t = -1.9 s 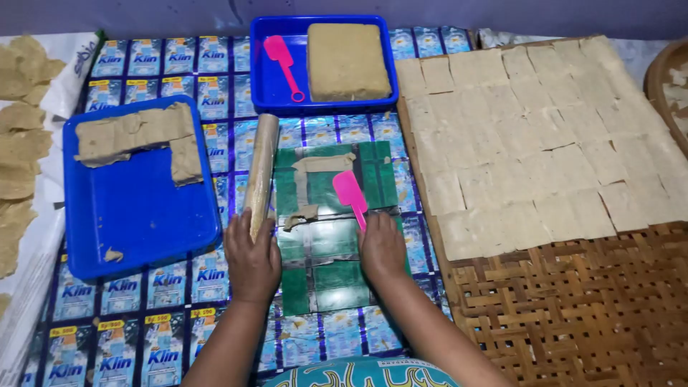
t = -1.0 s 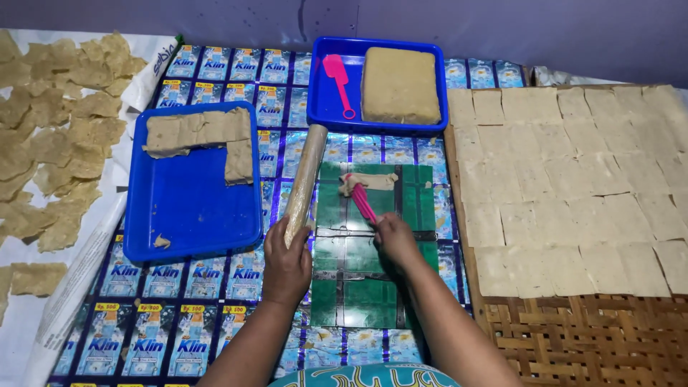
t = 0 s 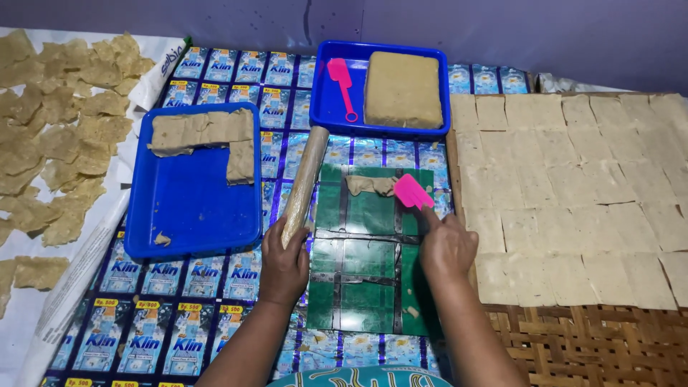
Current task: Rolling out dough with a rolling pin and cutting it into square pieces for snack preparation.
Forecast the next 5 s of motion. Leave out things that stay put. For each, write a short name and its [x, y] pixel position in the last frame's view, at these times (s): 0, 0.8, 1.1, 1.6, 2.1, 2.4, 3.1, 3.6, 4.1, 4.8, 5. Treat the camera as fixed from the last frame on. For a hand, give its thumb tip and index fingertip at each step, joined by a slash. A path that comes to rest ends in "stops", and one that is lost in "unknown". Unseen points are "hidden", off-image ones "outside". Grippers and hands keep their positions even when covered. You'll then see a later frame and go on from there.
plastic-wrapped rolling pin: [304, 193] [309, 183] [307, 156] [307, 156] [307, 156] [307, 156] [306, 185] [363, 163] [363, 166] [357, 172] [355, 182]
pink plastic spatula: [423, 204] [432, 205] [415, 173] [415, 159] [379, 157] [379, 179] [299, 243] stops
flat piece of dough: [371, 185] [371, 185] [376, 179] [378, 178] [375, 182] [376, 175] [367, 167] stops
left hand: [302, 246]/[309, 230] [308, 252]/[316, 232] [350, 200]/[360, 179] [361, 193]/[366, 182] [361, 190]/[366, 181] [350, 196]/[371, 180] [314, 215]/[309, 178] [363, 166]/[348, 170] [348, 161]/[341, 168] [346, 185]/[339, 161] [347, 210]/[340, 181]
right hand: [437, 230]/[423, 209] [449, 231]/[442, 218] [430, 190]/[428, 189] [442, 192]/[434, 184] [392, 193]/[391, 188] [397, 206]/[386, 189] [354, 255]/[362, 240] [397, 169]/[404, 179] [402, 169]/[410, 170] [391, 182]/[397, 154] [388, 203]/[399, 172]

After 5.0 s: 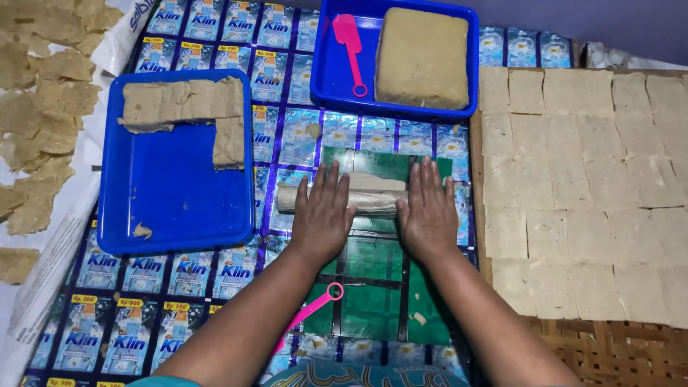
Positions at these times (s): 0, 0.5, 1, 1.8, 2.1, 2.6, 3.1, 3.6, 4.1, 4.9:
plastic-wrapped rolling pin: [365, 201] [365, 178] [352, 207] [351, 268] [351, 270] [365, 192] [359, 239] [350, 204] [377, 179] [376, 199]
flat piece of dough: [375, 183] [375, 183] [375, 183] [344, 194] [361, 200] [387, 215] [372, 201] [374, 207] stops
left hand: [353, 208]/[346, 175] [348, 187]/[351, 159] [340, 226]/[346, 198] [348, 282]/[361, 253] [346, 280]/[359, 253] [357, 201]/[368, 174] [345, 256]/[358, 229] [339, 225]/[348, 193] [354, 162]/[347, 142] [356, 182]/[348, 158]
right hand: [399, 200]/[414, 166] [408, 191]/[409, 159] [430, 177]/[427, 168] [352, 198]/[356, 189] [376, 214]/[376, 213] [410, 185]/[418, 180] [382, 199]/[382, 187] [395, 201]/[402, 197] [417, 166]/[418, 144] [414, 180]/[422, 153]

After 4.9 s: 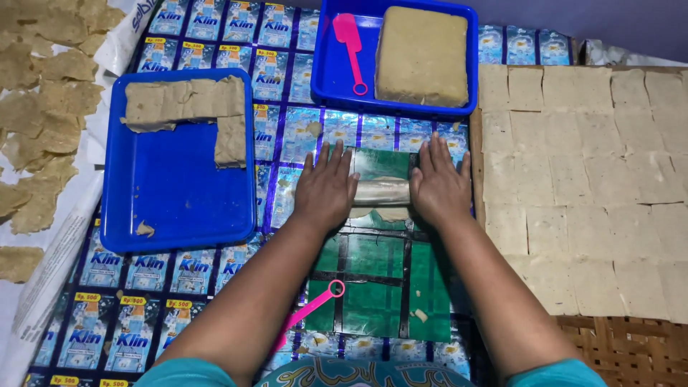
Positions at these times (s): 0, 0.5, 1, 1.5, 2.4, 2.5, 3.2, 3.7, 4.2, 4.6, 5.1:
plastic-wrapped rolling pin: [376, 192] [376, 203] [356, 244] [354, 266] [356, 266] [357, 263] [358, 272] [352, 276] stops
flat piece of dough: [384, 213] [384, 213] [384, 213] [384, 213] [384, 213] [384, 213] [366, 200] [379, 199] [379, 199] [383, 196] [369, 195]
left hand: [357, 176]/[348, 152] [353, 193]/[346, 167] [328, 234]/[336, 218] [344, 276]/[342, 239] [338, 272]/[340, 240] [336, 269]/[342, 235] [350, 285]/[345, 240] [350, 275]/[339, 248] stops
right hand: [416, 172]/[424, 145] [410, 188]/[422, 162] [392, 280]/[391, 240] [394, 236]/[397, 223] [346, 287]/[335, 271] [330, 294]/[321, 284] [384, 193]/[382, 183] [340, 214]/[348, 214] [336, 236]/[329, 207] [334, 233]/[320, 203] [364, 230]/[355, 208]

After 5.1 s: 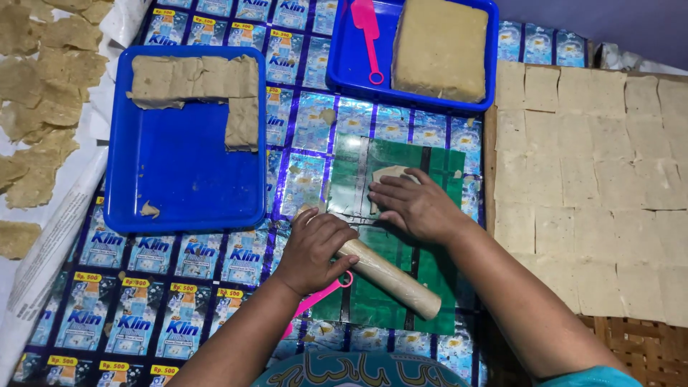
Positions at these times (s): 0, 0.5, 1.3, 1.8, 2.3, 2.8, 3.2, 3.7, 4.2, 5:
plastic-wrapped rolling pin: [370, 266] [370, 263] [393, 172] [376, 198] [389, 169] [375, 202] [380, 211] [379, 241] [386, 281] [383, 265]
flat piece of dough: [392, 182] [399, 181] [407, 190] [407, 190] [407, 190] [407, 190] [407, 190] [398, 198] [391, 212] [391, 190]
left hand: [361, 259]/[357, 234] [361, 257]/[357, 232] [381, 150]/[368, 134] [354, 205]/[349, 172] [369, 130]/[360, 110] [350, 209]/[350, 179] [365, 223]/[351, 184] [347, 245]/[355, 217] [361, 244]/[354, 212] [368, 176]/[369, 165]
right hand: [380, 218]/[371, 196] [378, 226]/[375, 187] [426, 156]/[436, 128] [404, 217]/[428, 180] [419, 139]/[433, 111] [405, 218]/[430, 180] [403, 226]/[427, 190] [403, 184]/[401, 167] [401, 192]/[405, 186] [417, 193]/[418, 185]

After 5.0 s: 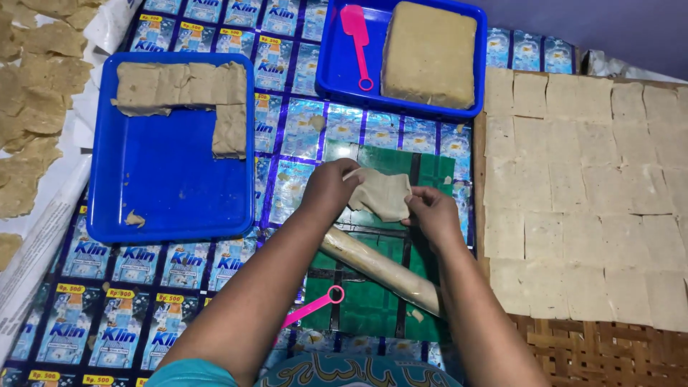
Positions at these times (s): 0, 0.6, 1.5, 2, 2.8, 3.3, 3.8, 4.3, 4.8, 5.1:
plastic-wrapped rolling pin: [374, 267] [374, 267] [379, 207] [375, 193] [373, 206] [374, 215] [376, 193] [377, 180] [374, 213] [318, 180]
pink plastic spatula: [297, 316] [297, 316] [297, 316] [297, 316] [297, 316] [297, 316] [297, 316] [297, 316] [297, 318] [295, 331]
left hand: [360, 181]/[360, 171] [358, 190]/[351, 170] [353, 195]/[347, 170] [351, 164]/[344, 139] [348, 196]/[343, 170] [350, 211]/[340, 181] [350, 165]/[339, 138] [349, 137]/[340, 108] [333, 226]/[331, 197] [301, 227]/[279, 205]
right hand: [409, 198]/[409, 190] [401, 235]/[413, 232] [401, 207]/[420, 177] [402, 176]/[419, 152] [403, 211]/[420, 178] [401, 222]/[425, 190] [405, 172]/[424, 149] [410, 145]/[422, 117] [313, 321]/[309, 291] [309, 330]/[308, 322]

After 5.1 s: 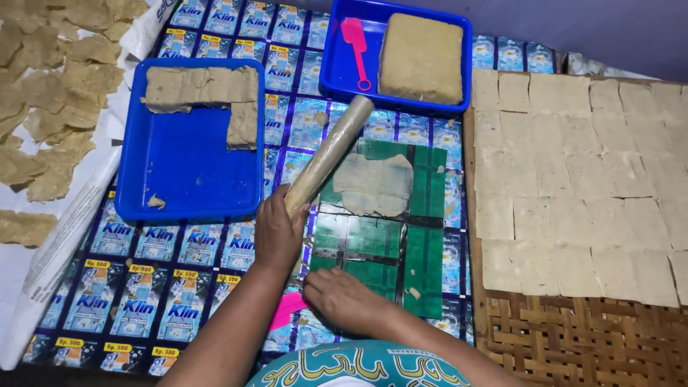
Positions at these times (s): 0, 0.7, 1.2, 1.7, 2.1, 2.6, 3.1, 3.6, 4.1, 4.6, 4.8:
pink plastic spatula: [299, 302] [462, 190] [448, 172] [411, 164] [398, 161] [451, 203] [414, 201] [432, 205] [411, 237] [409, 214] [410, 193]
left hand: [306, 208]/[286, 186] [302, 208]/[307, 191] stops
right hand: [312, 301]/[312, 294] [460, 194]/[462, 197] [449, 174]/[450, 179] [413, 170]/[417, 172] [397, 165]/[400, 165] [453, 208]/[453, 210] [416, 204]/[419, 206] [426, 210]/[436, 214] [407, 239]/[414, 244] [405, 214]/[413, 221] [407, 195]/[414, 200]

